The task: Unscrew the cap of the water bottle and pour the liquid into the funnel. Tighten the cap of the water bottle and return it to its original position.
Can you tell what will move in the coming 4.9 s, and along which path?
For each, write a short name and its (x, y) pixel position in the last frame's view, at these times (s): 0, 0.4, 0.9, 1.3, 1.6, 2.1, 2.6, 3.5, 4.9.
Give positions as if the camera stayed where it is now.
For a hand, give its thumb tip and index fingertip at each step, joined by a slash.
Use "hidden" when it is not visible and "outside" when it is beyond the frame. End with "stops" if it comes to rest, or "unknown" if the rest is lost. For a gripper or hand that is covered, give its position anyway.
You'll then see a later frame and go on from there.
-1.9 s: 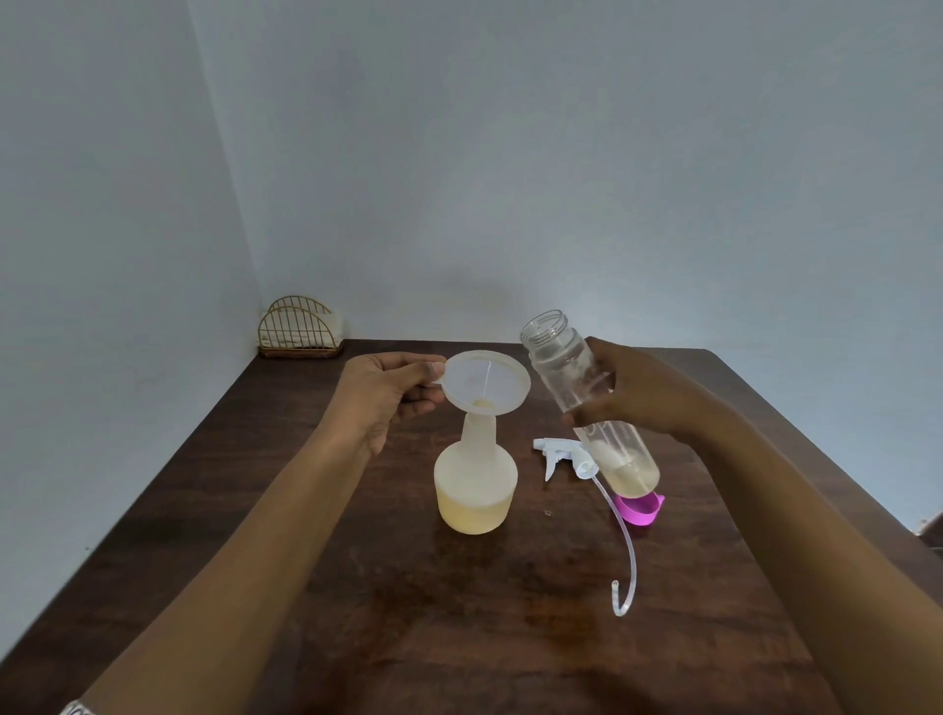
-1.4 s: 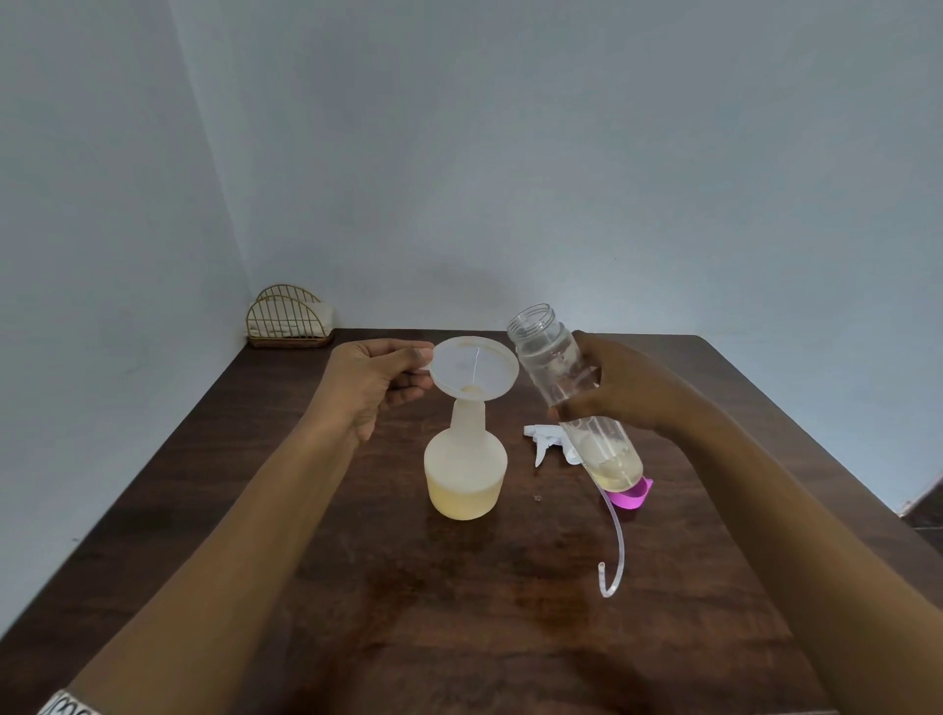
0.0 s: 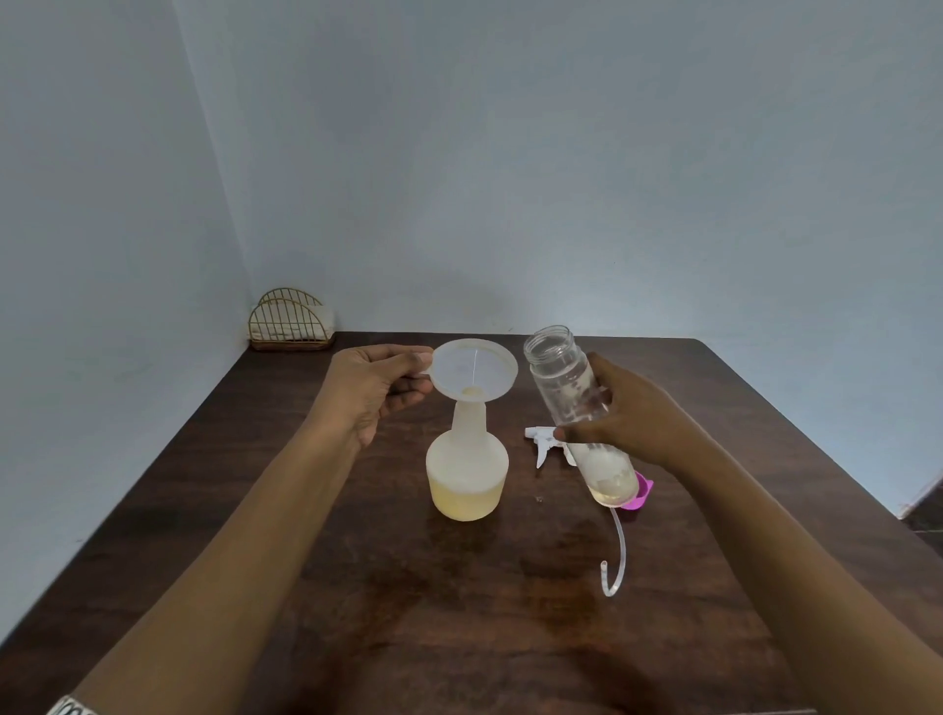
clear plastic water bottle: (582, 419) (575, 419) (517, 463) (457, 510) stops
pink bottle cap: (635, 492) (635, 492) (635, 492) (635, 492) (635, 492) (623, 489) (637, 491) (455, 428) (453, 447)
left hand: (428, 358)/(431, 352) (425, 353)/(429, 353) (379, 375)/(383, 371) (485, 566)/(451, 464) (483, 555)/(452, 471) (483, 557)/(450, 472) (480, 557)/(451, 475) (486, 564)/(454, 473) (479, 559)/(453, 476)
right hand: (551, 436)/(564, 383) (541, 429)/(553, 367) (479, 477)/(506, 384) (420, 539)/(451, 452) (483, 517)/(501, 444) (637, 509)/(614, 457) (632, 510)/(639, 477) (460, 453)/(430, 389) (450, 454)/(410, 426)

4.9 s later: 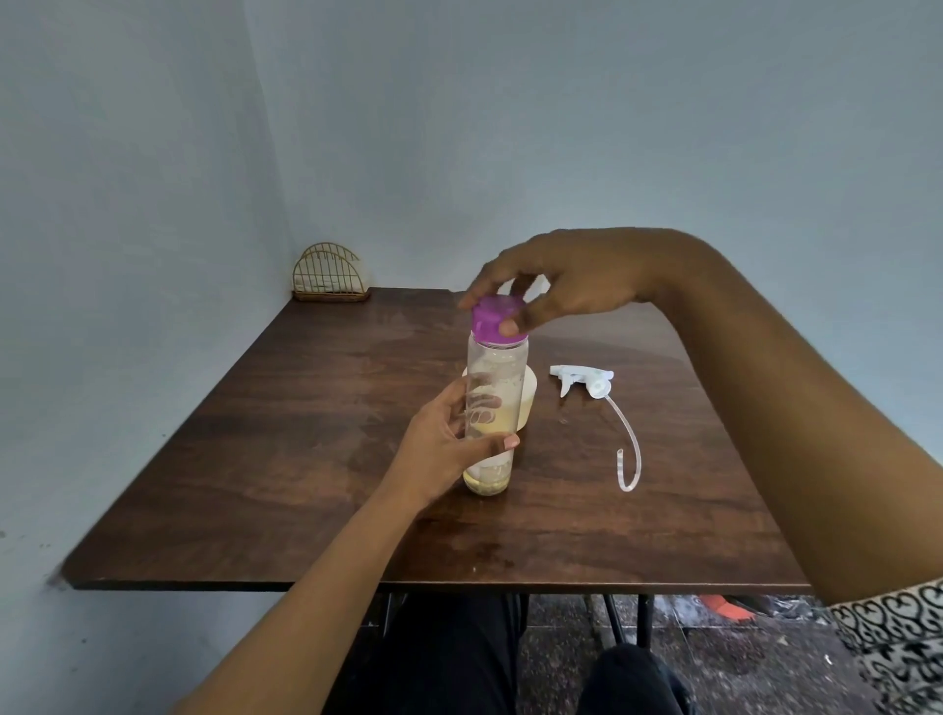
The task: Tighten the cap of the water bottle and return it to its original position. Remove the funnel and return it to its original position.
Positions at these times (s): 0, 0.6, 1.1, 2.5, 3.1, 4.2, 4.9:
clear plastic water bottle: (494, 402) (494, 405) (492, 403) (467, 398) (385, 260) (366, 230) (381, 239)
pink bottle cap: (500, 320) (499, 321) (498, 322) (463, 315) (374, 203) (358, 187) (376, 187)
translucent spray bottle: (526, 392) (526, 392) (526, 392) (526, 392) (526, 392) (526, 392) (505, 391)
left hand: (513, 444)/(490, 381) (513, 448)/(492, 382) (514, 445)/(493, 381) (354, 396)/(339, 373) (343, 332)/(328, 317) (338, 329)/(330, 312) (534, 356)/(502, 323)
right hand: (497, 327)/(461, 309) (494, 328)/(472, 308) (498, 337)/(466, 304) (436, 445)/(454, 396) (353, 278)/(383, 263) (329, 243)/(344, 212) (464, 280)/(443, 281)

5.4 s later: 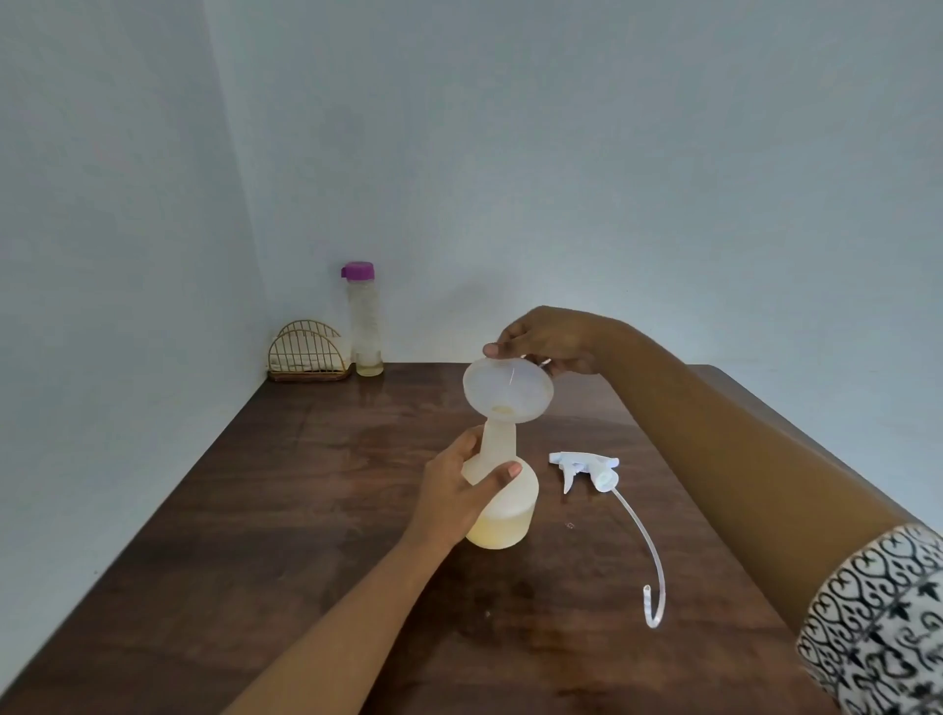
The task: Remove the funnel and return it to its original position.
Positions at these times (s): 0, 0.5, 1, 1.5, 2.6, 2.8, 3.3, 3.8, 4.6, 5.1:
white plastic funnel: (507, 391) (503, 385) (502, 377) (530, 338) (514, 373) (517, 368) (476, 350) (437, 427) (427, 432) (419, 386)
left hand: (519, 460)/(497, 425) (520, 461)/(499, 426) (517, 462)/(496, 424) (522, 461)/(492, 424) (521, 463)/(498, 429) (522, 465)/(500, 436) (411, 444)/(397, 429) (346, 449)/(341, 434) (348, 449)/(344, 432) (366, 419)/(353, 400)
right hand: (481, 352)/(492, 363) (516, 344)/(534, 360) (523, 334)/(540, 353) (552, 306)/(562, 324) (536, 344)/(547, 360) (540, 339)/(544, 353) (483, 316)/(495, 324) (451, 459)/(459, 453) (428, 445)/(425, 408) (410, 399)/(422, 369)

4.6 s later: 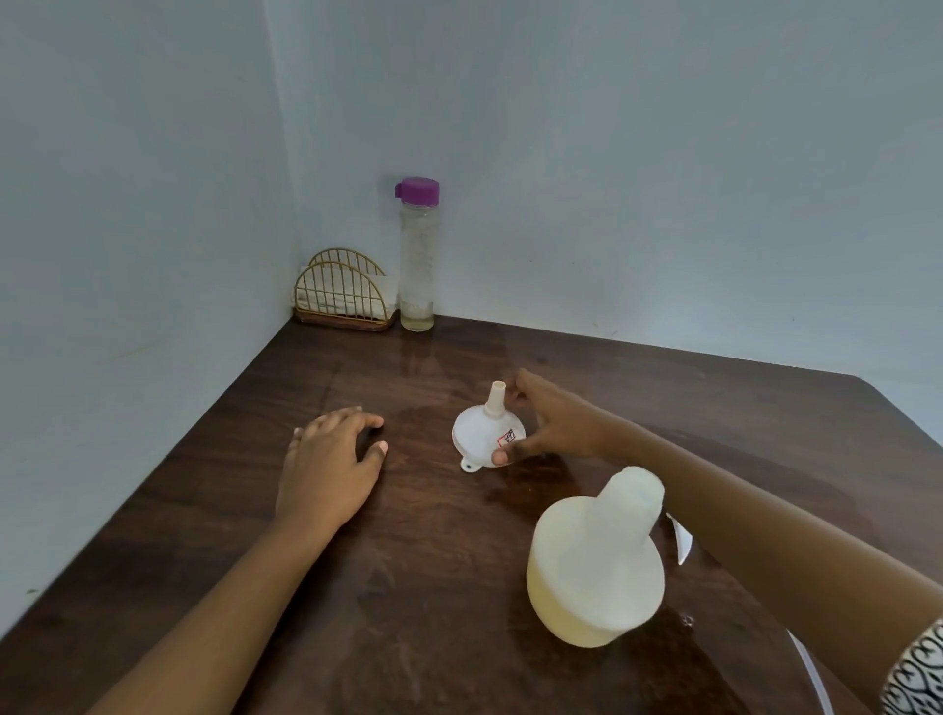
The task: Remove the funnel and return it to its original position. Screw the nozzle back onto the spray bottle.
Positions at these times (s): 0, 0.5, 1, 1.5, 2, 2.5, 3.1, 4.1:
white plastic funnel: (489, 432) (479, 355) (467, 330) (480, 336) stops
white spray nozzle with tube: (682, 532) (682, 532) (682, 532) (682, 532) (712, 526) (748, 556) outside outside
left hand: (384, 439)/(380, 413) (411, 397)/(396, 366) (408, 399)/(395, 366) (402, 412)/(399, 388) outside outside outside (681, 365)/(653, 371)
right hand: (492, 454)/(491, 397) (467, 374)/(485, 333) (451, 340)/(482, 309) (625, 395)/(640, 393) (739, 530)/(778, 539) (726, 535)/(766, 519) outside outside

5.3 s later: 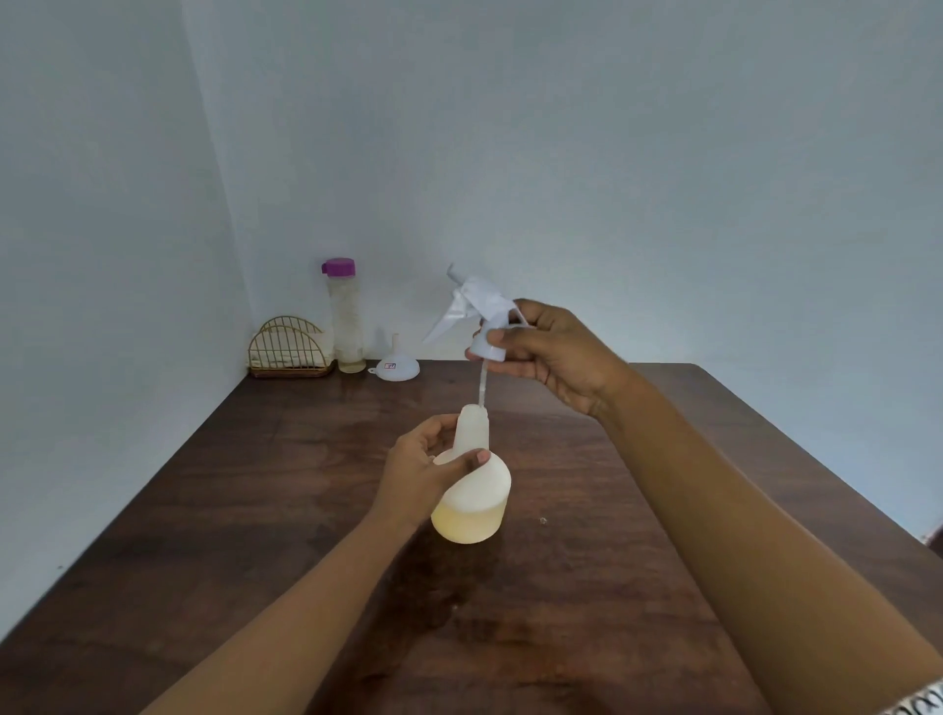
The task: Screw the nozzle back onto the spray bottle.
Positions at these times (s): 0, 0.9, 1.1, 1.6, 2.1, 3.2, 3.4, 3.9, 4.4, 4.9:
white spray nozzle with tube: (483, 311) (461, 380) (460, 378) (467, 381) (473, 385) (479, 377) (480, 379) (487, 382) stops
left hand: (491, 452)/(472, 417) (492, 458)/(474, 430) (489, 458)/(476, 432) (487, 459)/(475, 435) (487, 464)/(473, 433) (488, 465)/(474, 434) (489, 466)/(473, 433) (487, 466)/(472, 436) (490, 474)/(470, 442) (495, 495)/(478, 444)
right hand: (488, 338)/(479, 320) (459, 413)/(460, 395) (461, 412)/(464, 404) (453, 423)/(471, 406) (491, 422)/(503, 399) (467, 420)/(465, 395) (458, 423)/(463, 407) (475, 415)/(474, 388) (462, 420)/(468, 398) (471, 418)/(485, 394)

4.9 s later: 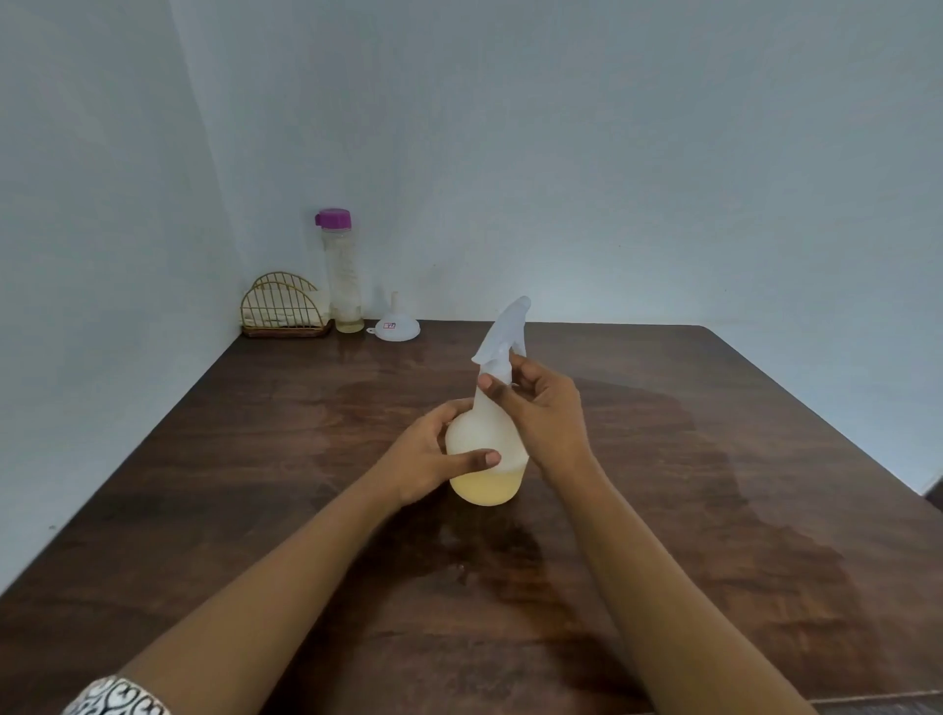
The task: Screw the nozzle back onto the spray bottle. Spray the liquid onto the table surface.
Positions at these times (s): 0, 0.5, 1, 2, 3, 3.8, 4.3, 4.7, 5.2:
white spray nozzle with tube: (502, 336) (501, 339) (504, 337) (507, 341) (591, 328) (609, 456) (626, 466) (628, 464) (632, 455)
translucent spray bottle: (488, 450) (490, 453) (490, 454) (487, 456) (560, 461) (750, 601) (784, 623) (788, 623) (781, 613)
left hand: (504, 454)/(485, 403) (494, 466)/(494, 412) (506, 469)/(488, 408) (507, 472)/(482, 411) (358, 474)/(338, 432) (366, 474)/(349, 442) stops
right hand: (479, 376)/(492, 352) (475, 380)/(482, 360) (484, 376)/(469, 370) (480, 368)/(493, 385) (552, 371)/(562, 352) (593, 494)/(595, 499) (609, 506)/(596, 493) (608, 501)/(594, 487) (610, 494)/(591, 486)

